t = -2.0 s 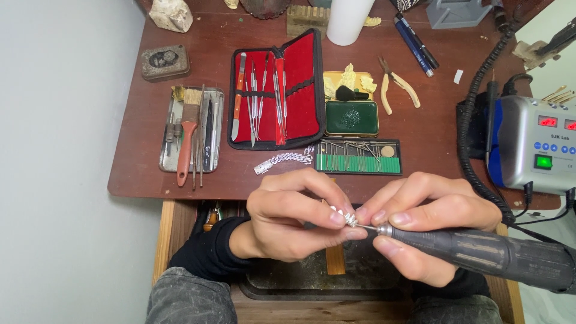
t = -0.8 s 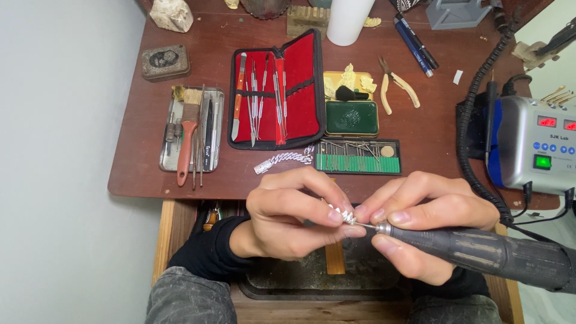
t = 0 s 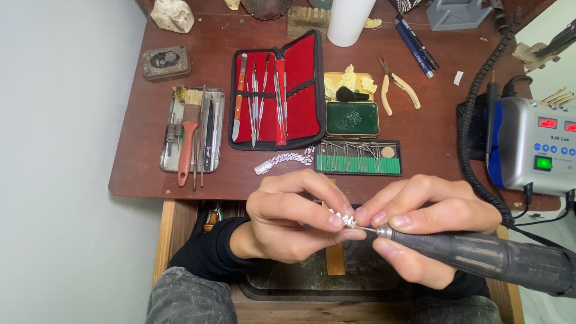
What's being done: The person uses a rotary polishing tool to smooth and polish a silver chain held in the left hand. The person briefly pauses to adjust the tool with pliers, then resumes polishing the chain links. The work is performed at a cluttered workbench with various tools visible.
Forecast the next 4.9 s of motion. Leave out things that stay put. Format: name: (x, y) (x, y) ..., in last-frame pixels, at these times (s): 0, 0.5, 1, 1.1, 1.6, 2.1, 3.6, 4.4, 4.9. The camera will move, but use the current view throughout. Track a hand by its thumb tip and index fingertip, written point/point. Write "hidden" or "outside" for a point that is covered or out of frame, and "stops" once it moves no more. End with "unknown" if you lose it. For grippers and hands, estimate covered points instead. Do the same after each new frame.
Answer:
left hand: (356, 240)/(338, 226) (357, 239)/(339, 227) (355, 241)/(340, 233) (354, 240)/(340, 231) (354, 240)/(341, 234) (353, 239)/(341, 233) (355, 244)/(338, 235) stops

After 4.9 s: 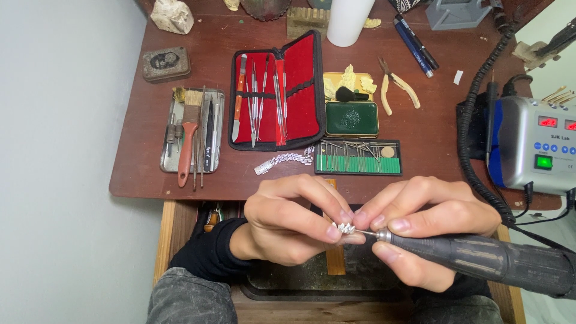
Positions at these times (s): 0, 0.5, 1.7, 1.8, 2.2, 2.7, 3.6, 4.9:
short silver chain segment: (345, 229) (345, 230) (345, 230) (345, 231) (346, 231) (347, 236) (351, 216) (352, 220)
left hand: (356, 246)/(336, 238) (354, 245)/(336, 240) (350, 240)/(337, 242) (351, 243)/(338, 242) (351, 236)/(338, 243) (352, 238)/(343, 248) (333, 218)/(349, 217) (346, 224)/(349, 224)
right hand: (380, 244)/(397, 230) (378, 246)/(397, 231) (378, 247)/(395, 233) (380, 247)/(398, 233) (379, 246)/(397, 231) (384, 249)/(402, 234) (381, 231)/(400, 216) (379, 234)/(395, 219)

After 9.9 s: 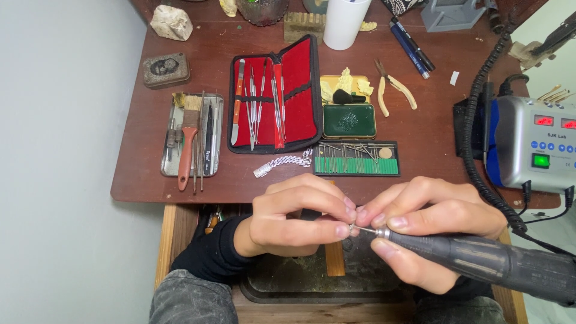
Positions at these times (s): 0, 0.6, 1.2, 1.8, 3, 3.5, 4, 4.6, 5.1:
dark gray rotary tool handpiece: (480, 259) (484, 248) (481, 249) (476, 254) (473, 259) (474, 259) (473, 259) (475, 258) (482, 276)
short silver chain segment: (350, 228) (349, 207) (351, 200) (351, 204) (351, 211) (352, 212) (351, 212) (351, 213) (340, 215)
left hand: (347, 225)/(346, 231) (353, 217)/(342, 203) (348, 210)/(347, 185) (349, 225)/(344, 197) (352, 231)/(347, 205) (352, 232)/(348, 206) (352, 232)/(347, 206) (353, 232)/(346, 206) (353, 227)/(331, 210)
right hand: (377, 240)/(394, 225) (385, 238)/(402, 218) (378, 230)/(398, 211) (376, 236)/(395, 218) (373, 240)/(390, 222) (374, 240)/(391, 225) (373, 239)/(390, 224) (375, 238)/(392, 222) (383, 246)/(407, 231)

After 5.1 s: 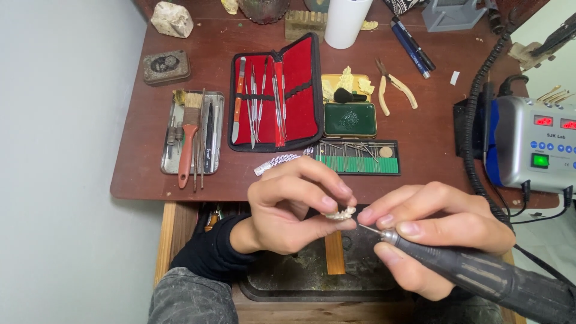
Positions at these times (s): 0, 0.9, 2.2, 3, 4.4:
dark gray rotary tool handpiece: (482, 274) (476, 270) (477, 271) (481, 263) (481, 260)
short silver chain segment: (341, 214) (344, 230) (348, 229) stops
left hand: (353, 226)/(331, 209) (336, 230)/(341, 229) (336, 228)/(345, 231) (341, 227)/(346, 229) (344, 231)/(349, 231)
right hand: (383, 245)/(407, 230) (374, 245)/(393, 231) (372, 243)/(390, 228) (379, 239)/(397, 224) (372, 241)/(391, 229)

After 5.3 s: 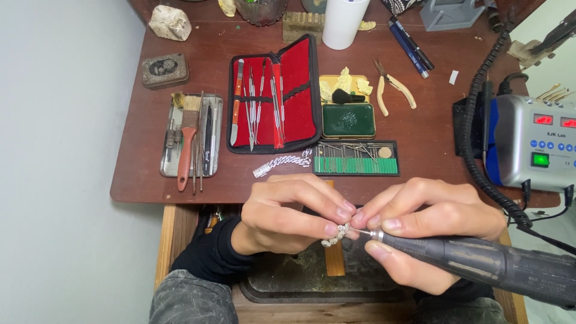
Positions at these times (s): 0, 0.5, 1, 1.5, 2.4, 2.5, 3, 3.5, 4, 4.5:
dark gray rotary tool handpiece: (476, 262) (473, 264) (475, 266) (475, 263) (476, 260) (476, 259) (476, 248) (473, 244) stops
short silver chain segment: (337, 236) (339, 237) (338, 239) (333, 232) (332, 222) (328, 209) (334, 204) (335, 209) stops
left hand: (331, 229)/(335, 231) (332, 233)/(338, 233) (333, 232)/(337, 234) (336, 231)/(332, 226) (343, 228)/(328, 219) (341, 215)/(314, 191) (338, 212)/(324, 204) (345, 217)/(329, 212) stops
right hand: (370, 245)/(388, 228) (367, 248)/(386, 231) (368, 247)/(386, 233) (370, 246)/(387, 228) (367, 241)/(389, 223) (365, 237)/(388, 219) (362, 224)/(383, 207) stops

